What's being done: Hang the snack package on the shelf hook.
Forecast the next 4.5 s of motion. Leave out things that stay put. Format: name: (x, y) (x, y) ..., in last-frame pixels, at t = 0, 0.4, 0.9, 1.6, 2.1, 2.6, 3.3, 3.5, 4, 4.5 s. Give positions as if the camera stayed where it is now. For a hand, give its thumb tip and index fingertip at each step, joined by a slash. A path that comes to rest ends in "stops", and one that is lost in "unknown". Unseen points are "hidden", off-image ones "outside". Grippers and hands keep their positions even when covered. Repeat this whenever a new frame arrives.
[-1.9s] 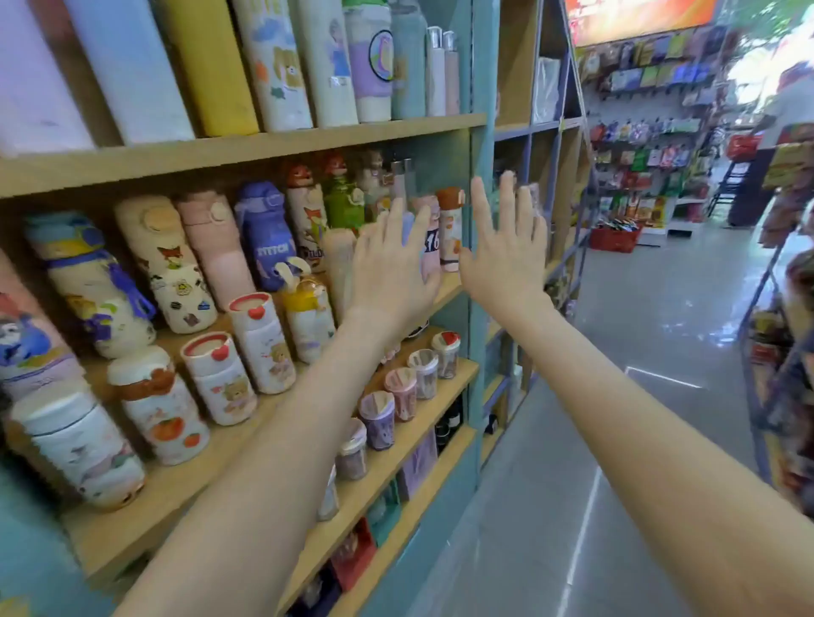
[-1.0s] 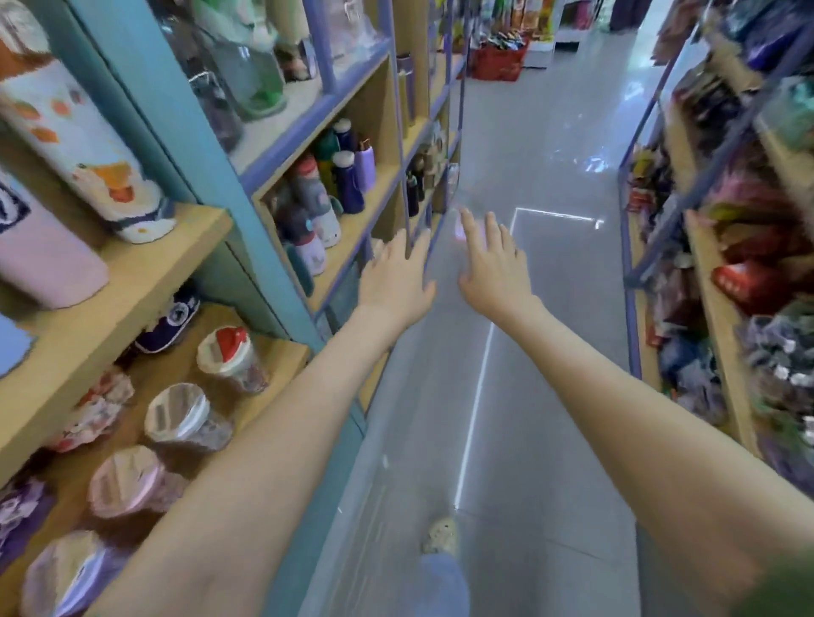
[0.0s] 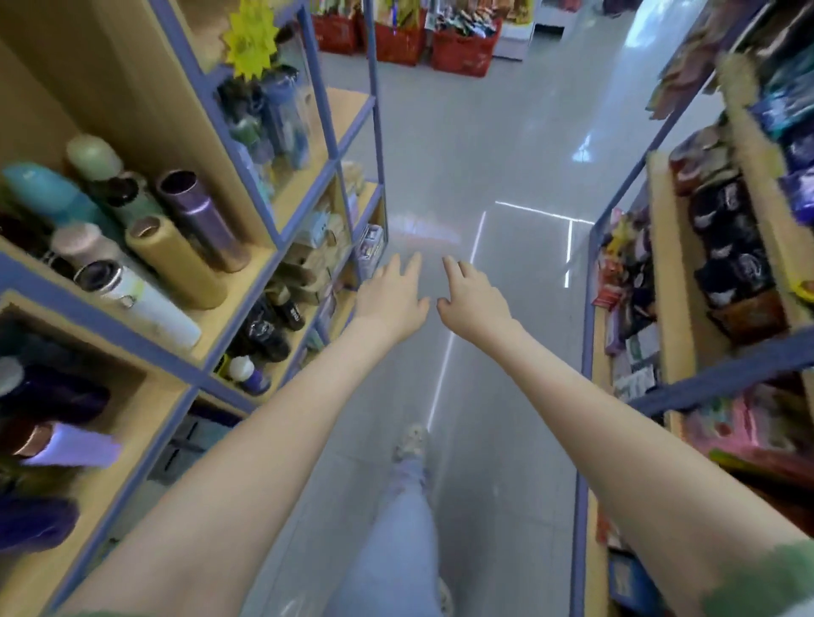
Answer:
left hand: (426, 294)/(415, 247) (458, 112)/(450, 84) (467, 13)/outside outside outside outside outside outside outside outside
right hand: (443, 296)/(448, 255) (479, 110)/(478, 94) (475, 14)/(470, 6) outside outside outside outside outside outside outside

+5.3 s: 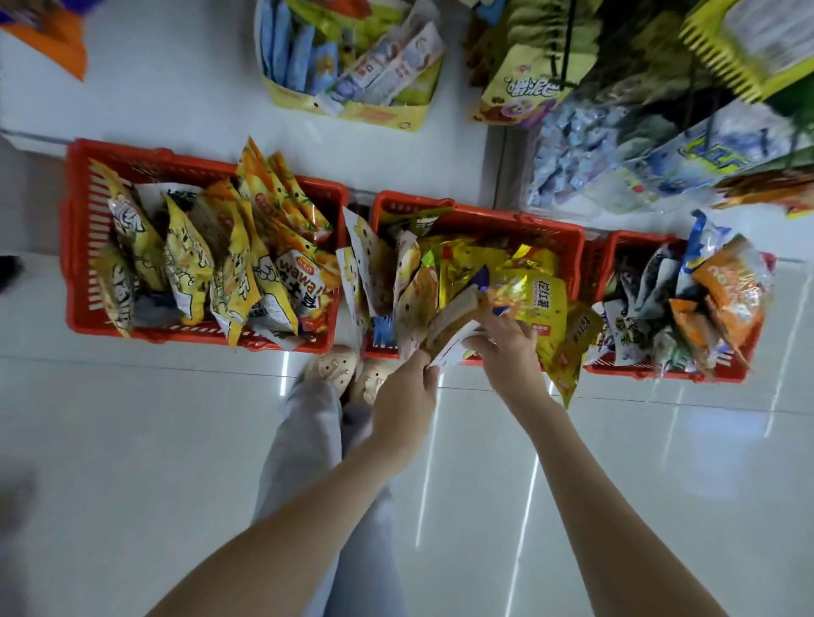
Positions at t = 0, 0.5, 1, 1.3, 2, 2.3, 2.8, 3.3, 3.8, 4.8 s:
bunch of white and blue noodle snack packs: (455, 321) (590, 366) hidden hidden hidden hidden hidden hidden hidden hidden

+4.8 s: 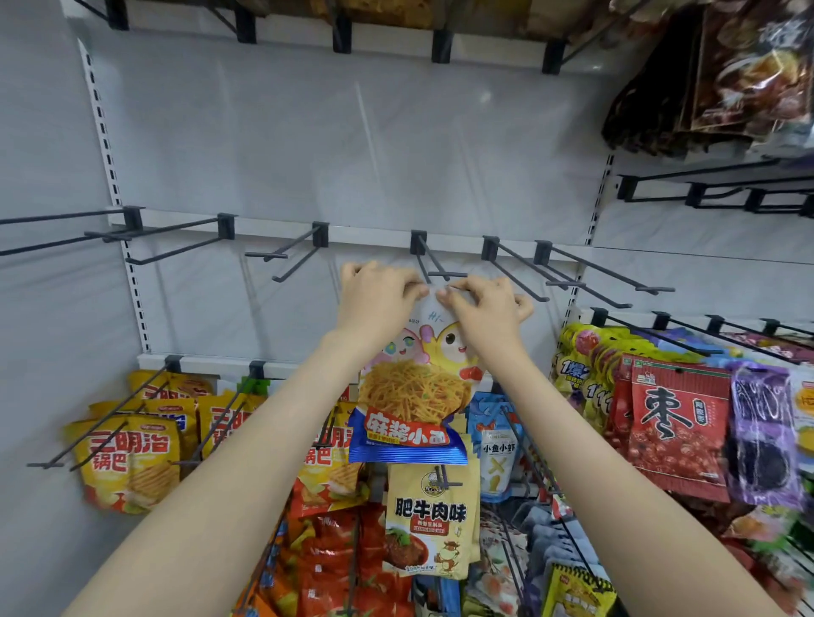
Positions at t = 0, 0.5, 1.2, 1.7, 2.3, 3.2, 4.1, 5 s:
bunch of white and blue noodle snack packs: (413, 379) (415, 388) (417, 388) (426, 389) (421, 382) (421, 344) (408, 355) (408, 355)
left hand: (425, 272)/(420, 282) (427, 274)/(419, 289) (446, 288)/(440, 293) (427, 276)/(429, 290) (434, 273)/(428, 282) (413, 331)/(409, 282) (379, 455)/(378, 422) outside
right hand: (440, 281)/(441, 290) (445, 276)/(444, 295) (432, 280)/(428, 298) (440, 287)/(435, 287) (446, 283)/(449, 300) (437, 306)/(455, 277) (390, 453)/(388, 422) outside

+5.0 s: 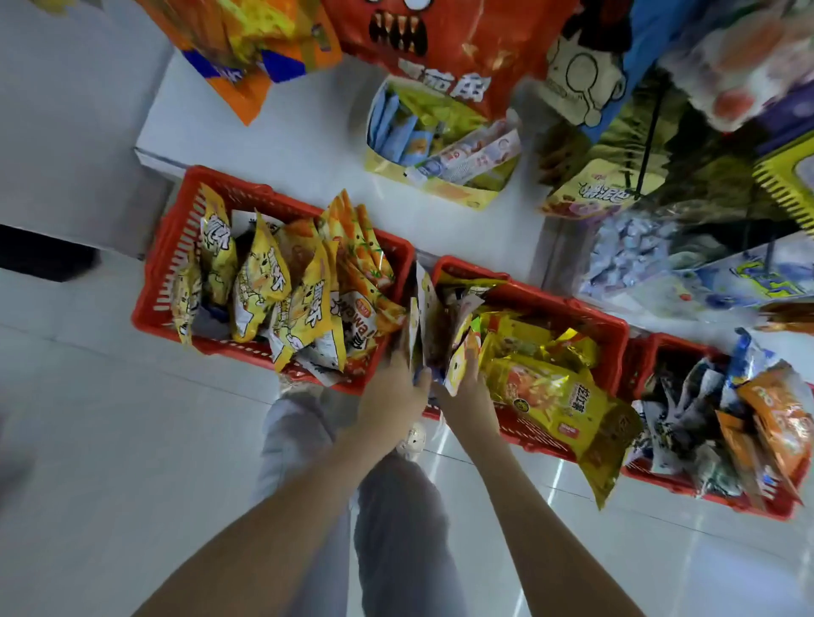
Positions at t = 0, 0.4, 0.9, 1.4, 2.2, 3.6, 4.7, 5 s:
white and green noodle snack pack: (463, 343) (481, 350) (708, 282) hidden hidden hidden hidden hidden
bunch of blue and green noodle snack packs: (420, 324) (423, 331) (731, 286) hidden hidden hidden hidden hidden
left hand: (426, 361)/(406, 350) (422, 339)/(407, 367) (587, 275)/(545, 345) unknown
right hand: (431, 382)/(472, 342) (489, 369)/(486, 364) (626, 336)/(619, 342) unknown

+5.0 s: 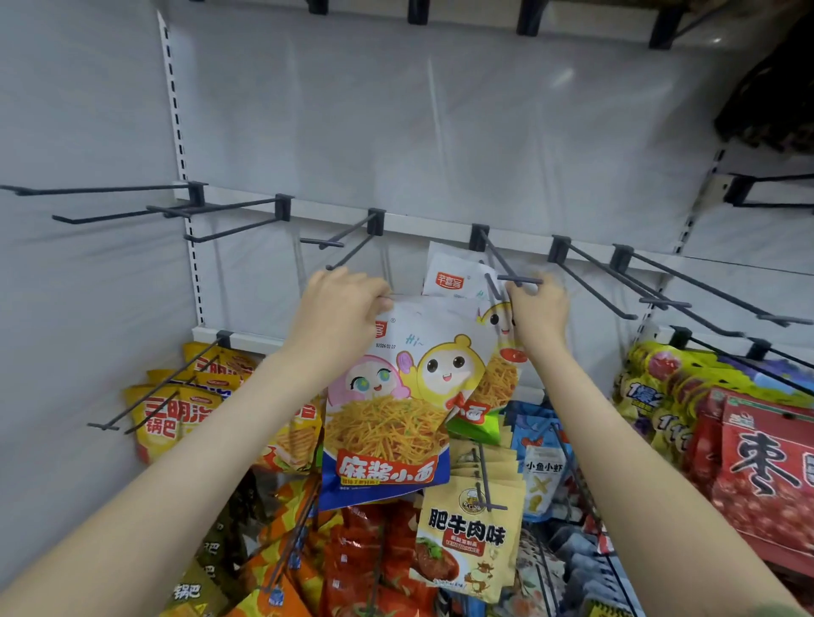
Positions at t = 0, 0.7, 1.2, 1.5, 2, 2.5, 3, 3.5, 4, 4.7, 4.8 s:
white and green noodle snack pack: (483, 337) (468, 318) (468, 318) (468, 318) (468, 318) (468, 318) (468, 318) (468, 318) (468, 318) hidden hidden
bunch of blue and green noodle snack packs: (397, 401) (411, 445) (401, 487) (374, 496) (386, 477) (388, 493) (410, 494) (440, 496) (432, 466) (451, 419) (463, 408)
left hand: (380, 296)/(381, 303) (404, 306)/(403, 318) (402, 336)/(407, 355) (396, 359)/(395, 379) (371, 369)/(355, 354) (404, 370)/(412, 352) (444, 382)/(457, 359) (463, 365)/(455, 366) (463, 342)/(459, 338) (488, 299)/(484, 294) (492, 287)/(491, 284)
right hand: (517, 284)/(518, 282) (461, 372)/(473, 360) (433, 412)/(433, 417) (419, 386)/(435, 395) (432, 364)/(447, 380) (444, 363)/(462, 379) (482, 380)/(490, 370) (489, 368)/(478, 371) (489, 344)/(486, 355) (511, 306)/(511, 312) (518, 291)/(515, 299)

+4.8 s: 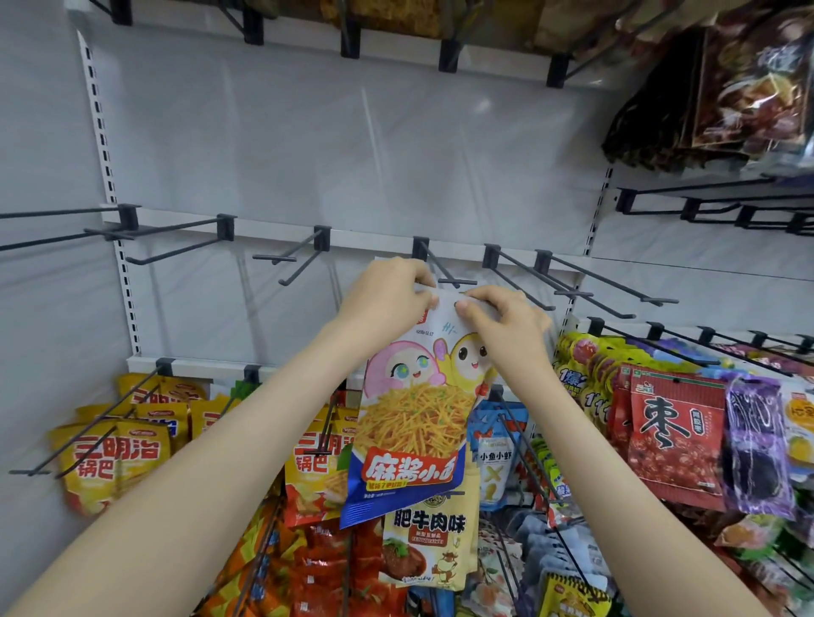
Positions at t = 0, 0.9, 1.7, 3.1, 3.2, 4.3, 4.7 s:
bunch of blue and green noodle snack packs: (417, 401) (414, 365) (413, 338) hidden hidden (486, 377) (486, 377)
left hand: (434, 290)/(433, 288) (412, 343)/(417, 294) (403, 370)/(408, 322) unknown
right hand: (456, 292)/(454, 299) (451, 298)/(457, 282) (417, 355)/(436, 313) unknown

